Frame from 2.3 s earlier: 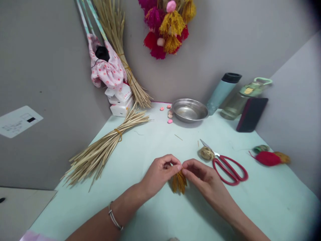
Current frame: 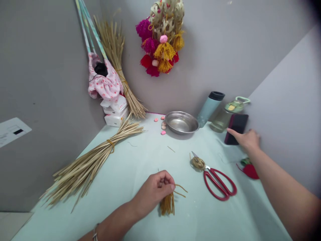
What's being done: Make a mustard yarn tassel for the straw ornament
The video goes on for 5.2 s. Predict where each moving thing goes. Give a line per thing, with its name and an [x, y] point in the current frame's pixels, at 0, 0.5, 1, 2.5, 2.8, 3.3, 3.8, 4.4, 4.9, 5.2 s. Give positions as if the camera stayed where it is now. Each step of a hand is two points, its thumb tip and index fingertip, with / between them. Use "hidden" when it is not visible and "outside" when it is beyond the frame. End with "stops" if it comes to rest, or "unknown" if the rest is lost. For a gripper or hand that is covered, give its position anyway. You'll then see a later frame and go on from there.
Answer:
left hand: [178, 185]/[173, 188] [177, 183]/[173, 187] [178, 184]/[173, 188] [175, 186]/[174, 187] [174, 187]/[173, 189] [172, 191]/[172, 191] [174, 186]/[172, 188] [179, 184]/[174, 188] stops

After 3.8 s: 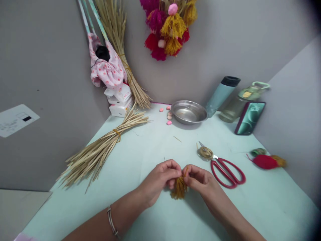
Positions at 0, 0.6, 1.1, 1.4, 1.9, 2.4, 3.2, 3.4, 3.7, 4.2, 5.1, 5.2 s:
right hand: [181, 175]/[186, 181] [189, 166]/[195, 193] [189, 168]/[191, 171] [186, 169]/[185, 172] [197, 166]/[195, 167] [186, 170]/[191, 184] [186, 172]/[187, 182] [184, 174]/[186, 181] [186, 169]/[188, 181] [186, 171]/[193, 190] [184, 172]/[188, 172] [185, 173]/[188, 172]

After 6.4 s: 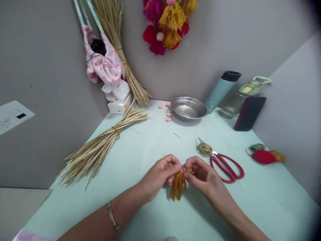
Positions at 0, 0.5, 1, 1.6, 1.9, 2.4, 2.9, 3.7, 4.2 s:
mustard yarn tassel: [178, 185] [179, 178] [180, 181] [178, 182] [179, 182] [179, 180] [179, 181] [183, 184] [183, 185]
left hand: [182, 164]/[180, 170] [179, 161]/[178, 167] [184, 166]/[181, 170] [183, 165]/[180, 170] [182, 162]/[178, 166] [181, 161]/[178, 165] [187, 174]/[179, 162] [186, 181]/[180, 162] [187, 182]/[181, 165]
right hand: [183, 170]/[186, 169] [186, 165]/[189, 165] [185, 166]/[188, 165] [184, 168]/[187, 166] [183, 169]/[185, 167] [183, 167]/[184, 169] [186, 165]/[190, 169] [187, 163]/[187, 170] [187, 173]/[188, 178]

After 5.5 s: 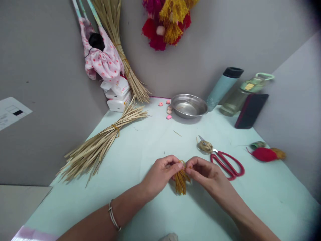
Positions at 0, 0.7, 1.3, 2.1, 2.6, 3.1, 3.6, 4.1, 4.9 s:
mustard yarn tassel: [180, 180] [178, 180] [185, 212] [180, 181] [180, 184] [180, 180] [178, 183] stops
left hand: [186, 163]/[184, 171] [182, 160]/[179, 168] [202, 196]/[197, 202] [183, 164]/[181, 166] [186, 171]/[182, 170] [179, 160]/[177, 164] [180, 164]/[178, 163] [179, 165]/[177, 165] [182, 166]/[179, 166]
right hand: [185, 168]/[189, 173] [194, 160]/[190, 160] [185, 165]/[180, 165] [187, 164]/[188, 171] [184, 169]/[186, 172] [183, 167]/[184, 173] [188, 164]/[183, 164] [187, 171]/[178, 169] [185, 168]/[185, 176]

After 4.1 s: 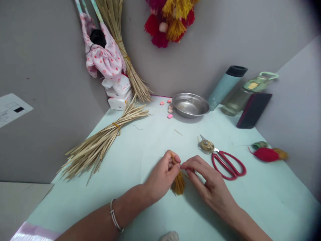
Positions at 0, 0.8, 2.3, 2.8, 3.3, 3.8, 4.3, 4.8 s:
mustard yarn tassel: [178, 182] [179, 184] [179, 189] [177, 182] stops
left hand: [181, 164]/[179, 164] [183, 165]/[181, 165] [192, 173]/[190, 177] [188, 167]/[184, 167] [188, 167]/[184, 166] [187, 168]/[183, 168] [187, 169]/[183, 169] [185, 167]/[181, 168]
right hand: [189, 170]/[180, 169] [186, 167]/[186, 175] [197, 158]/[190, 151] [193, 161]/[193, 174] [189, 164]/[193, 177] [186, 168]/[188, 172] [185, 170]/[188, 173] [185, 171]/[188, 175]

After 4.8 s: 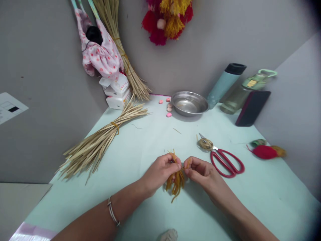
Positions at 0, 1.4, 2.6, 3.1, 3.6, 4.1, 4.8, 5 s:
right hand: [184, 169]/[187, 174] [190, 156]/[187, 161] [185, 164]/[184, 170] [184, 166]/[188, 174] [186, 162]/[188, 167] [189, 159]/[187, 172] [185, 163]/[186, 169] [185, 164]/[186, 170]

